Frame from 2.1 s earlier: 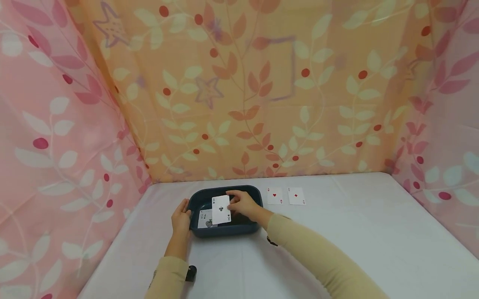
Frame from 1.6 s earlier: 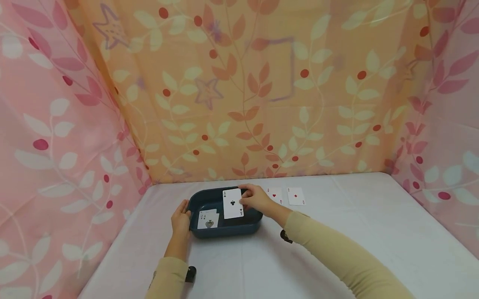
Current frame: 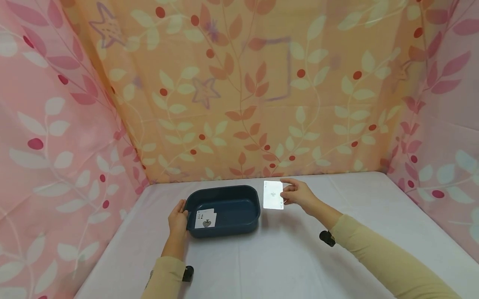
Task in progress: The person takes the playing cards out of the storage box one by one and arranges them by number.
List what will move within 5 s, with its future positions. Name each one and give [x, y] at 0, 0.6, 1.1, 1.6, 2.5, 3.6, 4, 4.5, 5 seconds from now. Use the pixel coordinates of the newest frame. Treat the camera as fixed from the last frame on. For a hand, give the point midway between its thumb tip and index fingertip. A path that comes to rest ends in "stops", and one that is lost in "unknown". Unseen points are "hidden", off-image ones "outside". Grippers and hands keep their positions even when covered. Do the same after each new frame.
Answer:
ace of clubs playing card: [273, 195] [291, 194] [305, 194] [311, 194] [317, 196] stops
right hand: [280, 188] [299, 187] [313, 189] [320, 190] [327, 193] [327, 192] [318, 189] [298, 189] [280, 188]

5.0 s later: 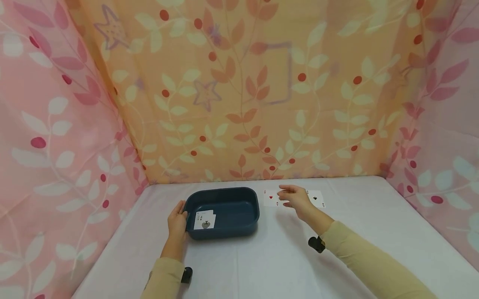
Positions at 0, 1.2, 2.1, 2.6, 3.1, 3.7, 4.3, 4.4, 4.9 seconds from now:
ace of spades playing card: [205, 221] [205, 221] [205, 221] [202, 222] [202, 219] [209, 211] [225, 206] [229, 205] [240, 206]
right hand: [279, 190] [243, 202] [210, 221] [207, 223] [205, 218] [213, 202] [231, 197] [234, 197] [246, 197]

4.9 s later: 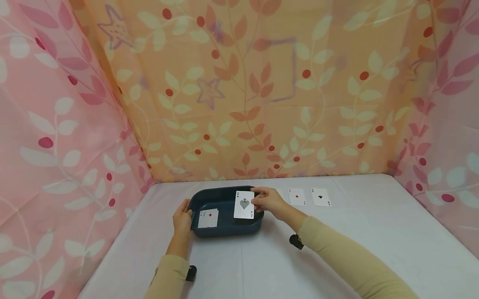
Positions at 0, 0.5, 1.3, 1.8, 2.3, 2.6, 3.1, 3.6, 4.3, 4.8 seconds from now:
ace of spades playing card: [244, 204] [254, 204] [273, 201] [284, 201] [293, 201] [302, 199] [314, 200] [327, 200] [339, 197] [344, 196]
right hand: [250, 196] [260, 195] [280, 191] [291, 192] [300, 192] [308, 191] [322, 192] [335, 192] [350, 191] [356, 192]

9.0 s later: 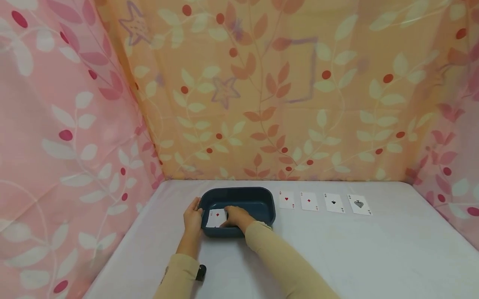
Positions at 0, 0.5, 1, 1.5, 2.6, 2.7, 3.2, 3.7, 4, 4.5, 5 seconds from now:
two of diamonds playing card: [217, 218] [216, 218] [216, 213] [233, 210] [261, 205] [264, 205] [278, 208] [290, 211] [294, 216] [291, 224] [290, 226]
right hand: [221, 221] [219, 219] [219, 207] [238, 201] [268, 196] [270, 196] [284, 201] [296, 204] [300, 210] [297, 216] [302, 218]

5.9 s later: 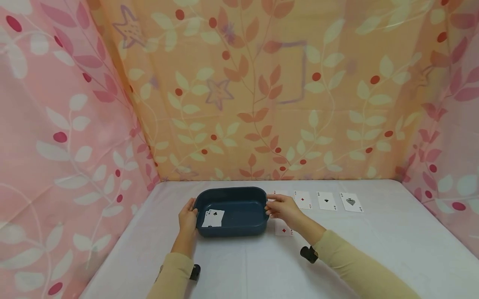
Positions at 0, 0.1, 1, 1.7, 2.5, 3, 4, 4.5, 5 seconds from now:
two of clubs playing card: [215, 218] [215, 218] [215, 218] [213, 218] [212, 217] [214, 213] [241, 205] [257, 208] [269, 210]
right hand: [267, 201] [262, 201] [230, 210] [218, 219] [216, 214] [219, 208] [247, 196] [263, 199] [275, 201]

